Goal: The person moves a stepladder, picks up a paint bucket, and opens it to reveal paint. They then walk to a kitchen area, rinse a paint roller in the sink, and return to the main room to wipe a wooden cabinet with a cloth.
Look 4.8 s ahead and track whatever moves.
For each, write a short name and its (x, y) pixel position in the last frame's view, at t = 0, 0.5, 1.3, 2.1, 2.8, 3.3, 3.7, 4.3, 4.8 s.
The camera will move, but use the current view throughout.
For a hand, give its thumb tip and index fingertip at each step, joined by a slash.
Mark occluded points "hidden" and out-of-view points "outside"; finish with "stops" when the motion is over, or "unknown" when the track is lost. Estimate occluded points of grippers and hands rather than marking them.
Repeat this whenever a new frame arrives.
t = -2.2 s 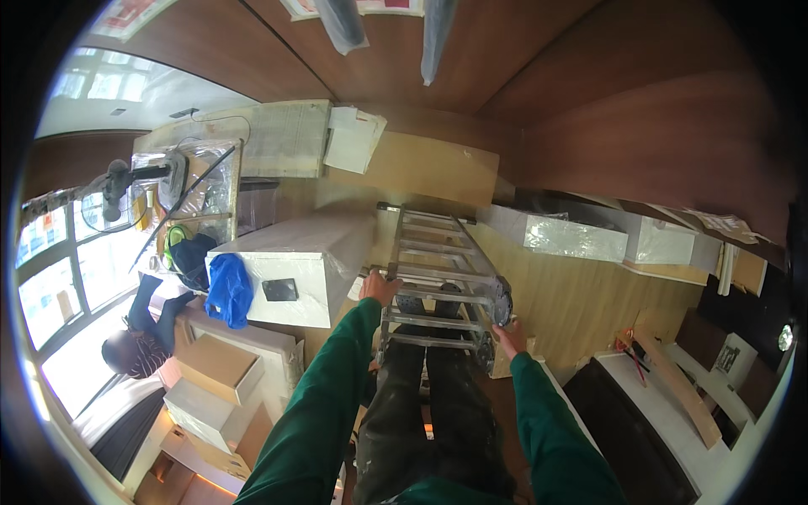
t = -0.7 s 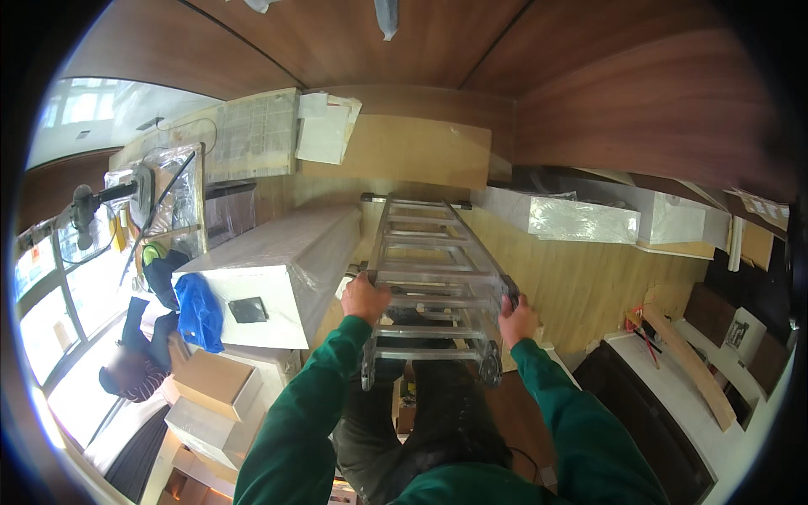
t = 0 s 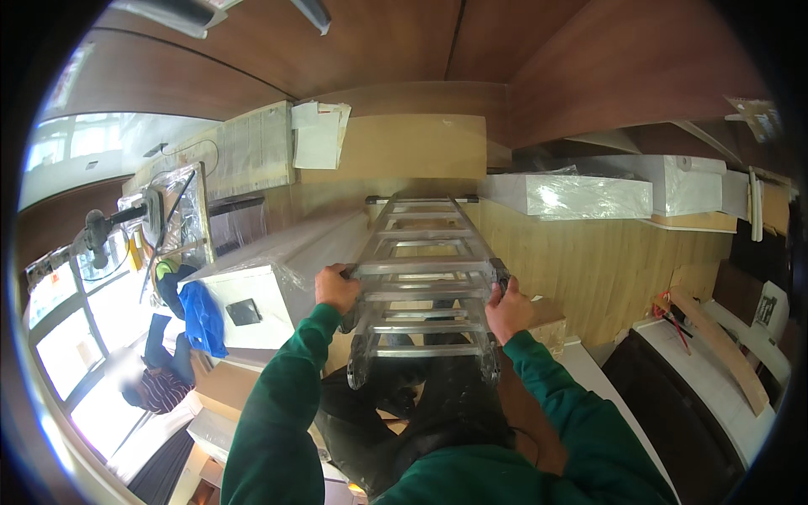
aluminium folding stepladder: (423, 280) (409, 283) (403, 270) (389, 254) (373, 237) (392, 232) (386, 289) stops
left hand: (352, 281)/(348, 271) (349, 277)/(344, 267) (342, 262)/(337, 250) (321, 222)/(305, 213) (261, 158)/(253, 148) (301, 180)/(288, 178) (319, 179)/(306, 183) (327, 167)/(313, 168) (338, 167)/(320, 162)
right hand: (496, 284)/(510, 281) (490, 285)/(503, 284) (489, 276)/(499, 272) (490, 271)/(493, 257) (451, 367)/(438, 369) (440, 362)/(431, 358) (449, 345)/(439, 345) (427, 326)/(419, 325) (437, 328)/(430, 324)

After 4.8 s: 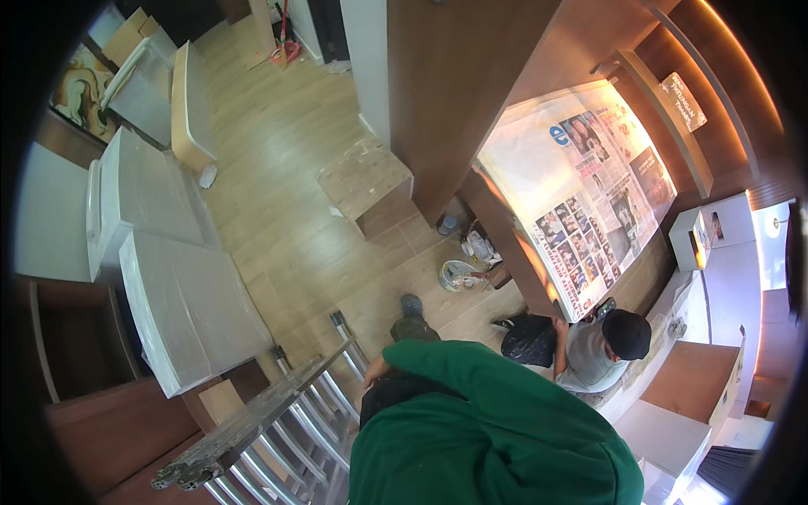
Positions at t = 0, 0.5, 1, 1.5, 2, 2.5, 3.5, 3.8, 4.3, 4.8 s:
left hand: outside (150, 476)/(151, 473) (315, 315)/(311, 319) (327, 279)/(320, 280) (383, 290)/(372, 286) (467, 318)/(459, 313) (473, 309)/(466, 305) (461, 324)/(453, 318) (483, 350)/(475, 342) (487, 354)/(477, 347)
right hand: (366, 387)/(371, 393) (418, 299)/(423, 303) (463, 333)/(464, 335) (445, 404)/(439, 405) (442, 462)/(439, 460) (410, 450)/(406, 446) (371, 419)/(366, 413) (374, 431)/(370, 425) (392, 449)/(390, 444) (406, 464)/(403, 458)

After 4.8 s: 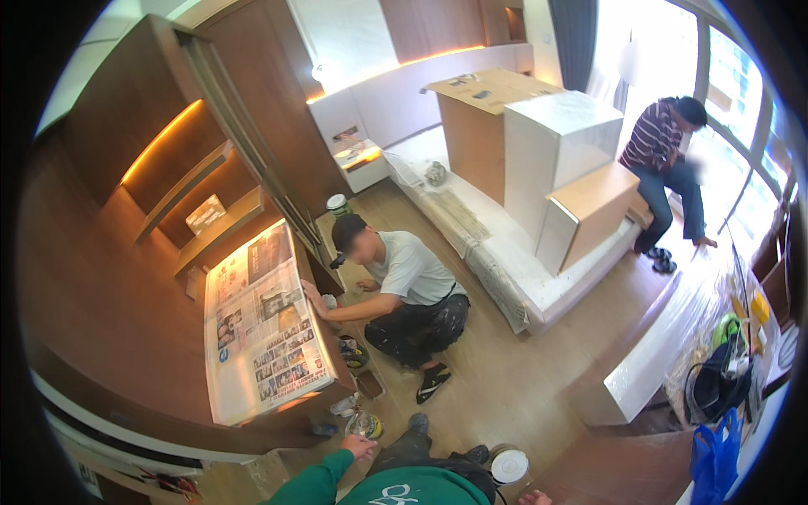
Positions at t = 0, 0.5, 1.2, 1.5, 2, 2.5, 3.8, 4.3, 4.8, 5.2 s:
green and white paint bucket: (508, 461) (508, 461) (508, 461) (508, 461) (508, 461) (520, 452) (511, 431) (575, 393) outside outside
round white bucket lid: (509, 467) (509, 467) (509, 467) (509, 467) (509, 467) (516, 456) (516, 430) (580, 394) outside outside
left hand: (376, 442)/(371, 448) (371, 287)/(342, 271) (404, 388)/(402, 390) (417, 362)/(413, 365) (388, 408)/(378, 413) (380, 396)/(370, 401) (485, 408)/(487, 398) (585, 407)/(587, 397) outside unknown
right hand: (534, 489)/(532, 489) (559, 443)/(555, 447) (517, 504)/(513, 504) (514, 498)/(510, 498) (520, 463)/(517, 466) (541, 453)/(551, 453) (537, 421)/(531, 419) (592, 463)/(590, 452) outside outside

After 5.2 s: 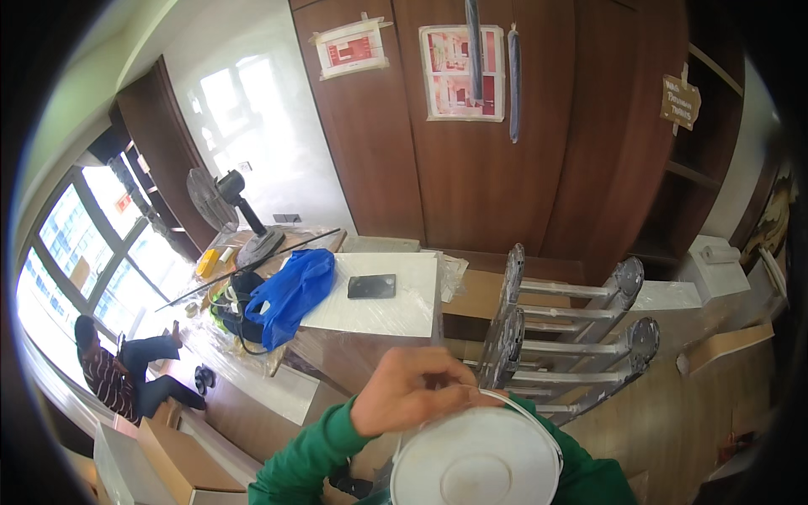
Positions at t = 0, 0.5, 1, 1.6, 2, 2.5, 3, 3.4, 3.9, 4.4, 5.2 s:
green and white paint bucket: (475, 467) (430, 445) (383, 438) (412, 439) (421, 432) (438, 425) (429, 405) (406, 438) (441, 429) hidden hidden
round white bucket lid: (475, 465) (427, 446) (371, 439) (364, 438) (382, 439) (426, 438) (406, 432) (390, 426) (370, 419) hidden hidden
left hand: (460, 400)/(463, 399) (415, 371)/(437, 363) (400, 409)/(424, 398) (375, 448)/(405, 454) (347, 438)/(383, 443) (386, 433)/(436, 441) (416, 456)/(468, 460) (354, 432)/(378, 438) (393, 411)/(424, 392) (417, 347)/(455, 314) (399, 336)/(401, 308)
right hand: (447, 421)/(431, 426) (433, 392)/(422, 393) (419, 375)/(412, 372) (429, 363)/(418, 355) (414, 363)/(403, 351) (414, 362)/(401, 352) (415, 367)/(401, 358) (421, 380)/(402, 372) (415, 352)/(402, 358) (452, 300)/(439, 308) (471, 302)/(455, 309)

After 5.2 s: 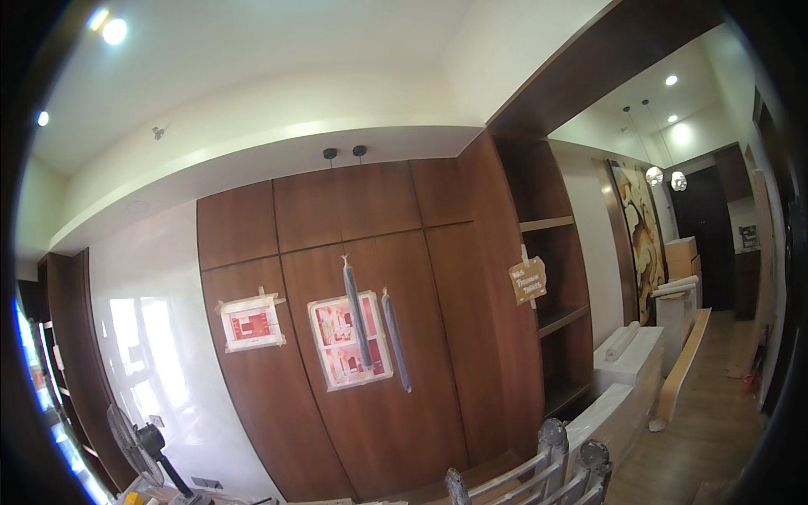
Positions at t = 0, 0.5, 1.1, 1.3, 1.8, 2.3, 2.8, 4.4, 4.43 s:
round white bucket lid: hidden hidden outside (327, 503) (326, 492) (322, 498) (332, 502) outside outside
left hand: outside outside (314, 484)/(303, 485) (303, 472)/(292, 476) (304, 469)/(296, 474) (308, 475)/(297, 477) (303, 476)/(305, 477) outside outside

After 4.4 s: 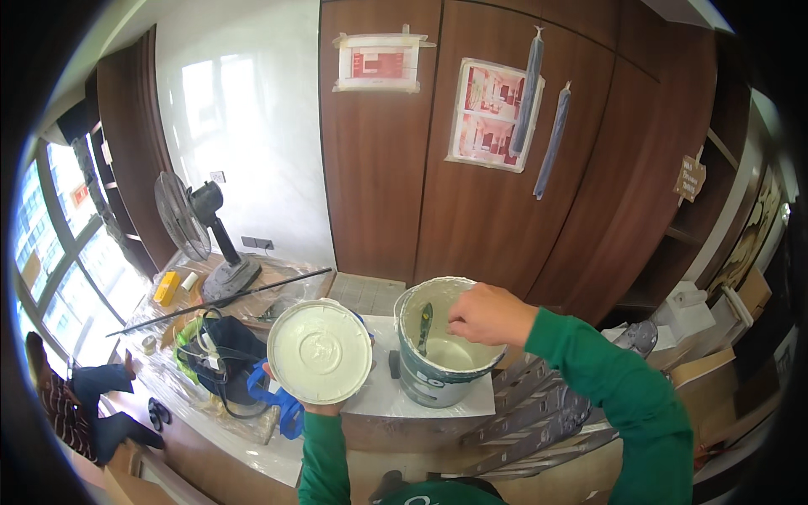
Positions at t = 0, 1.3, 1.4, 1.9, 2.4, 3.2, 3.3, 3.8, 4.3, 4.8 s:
round white bucket lid: (319, 351) (344, 356) (344, 356) (342, 357) hidden hidden hidden hidden hidden (303, 306)
paintbrush with blue handle: (425, 328) (493, 305) (504, 311) (530, 347) (538, 352) (532, 353) (536, 355) (563, 363) (560, 359) (542, 357)
left hand: (264, 367)/(304, 323) (288, 364)/(320, 331) stops
right hand: (452, 327)/(461, 326) (523, 294)/(523, 291) (538, 303)/(536, 298) (587, 360)/(579, 350) (605, 368)/(594, 359) (581, 361)/(574, 359) (583, 366)/(575, 366) (618, 370)/(610, 366) (604, 376)/(600, 360) (592, 381)/(583, 367)

